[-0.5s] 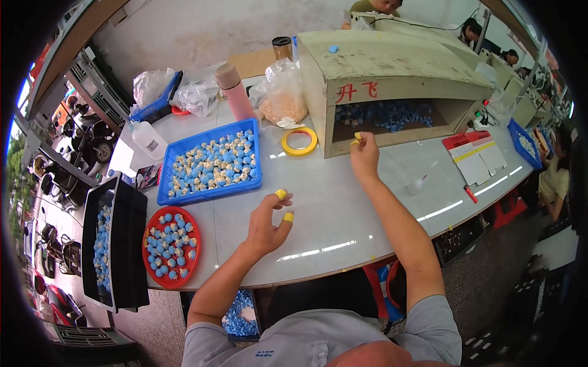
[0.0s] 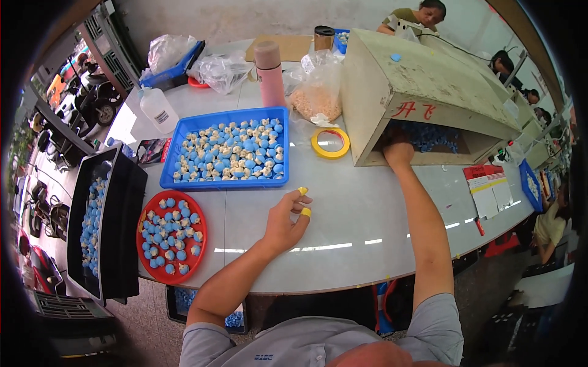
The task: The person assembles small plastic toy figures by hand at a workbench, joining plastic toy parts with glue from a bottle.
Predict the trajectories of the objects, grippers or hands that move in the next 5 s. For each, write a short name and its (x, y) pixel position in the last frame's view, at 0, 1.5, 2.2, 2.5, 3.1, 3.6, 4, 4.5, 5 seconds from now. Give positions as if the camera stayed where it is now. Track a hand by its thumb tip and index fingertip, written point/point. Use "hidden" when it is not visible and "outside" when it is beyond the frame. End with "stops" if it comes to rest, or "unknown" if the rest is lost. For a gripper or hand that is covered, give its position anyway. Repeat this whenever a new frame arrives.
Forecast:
small blue and cream toy figure: hidden (322, 231) (326, 236) (328, 242) (330, 245) (329, 242) stops
small translucent glue bottle: (438, 211) (438, 211) (364, 239) (361, 253) (354, 255) stops
left hand: (307, 211)/(305, 191) (321, 236)/(324, 224) (324, 240)/(329, 228) (325, 246)/(333, 236) (328, 251)/(334, 242) (329, 246)/(332, 239) (328, 246)/(331, 237) stops
right hand: (386, 137)/(394, 128) (432, 244)/(450, 239) (357, 243)/(363, 228) (351, 255)/(361, 246) (345, 257)/(353, 249) (343, 257)/(353, 250) stops

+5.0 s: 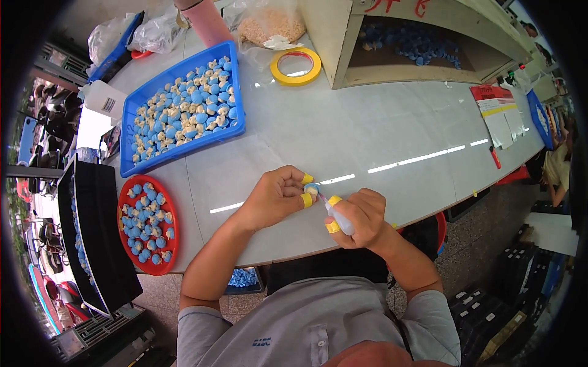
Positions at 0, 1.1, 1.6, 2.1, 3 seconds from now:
small translucent glue bottle: (340, 217) (343, 216) (347, 214) (343, 212) (393, 172)
right hand: (331, 214)/(338, 204) (332, 213)/(340, 202) (334, 214)/(345, 201) (330, 210)/(340, 198) (382, 177)/(394, 161)

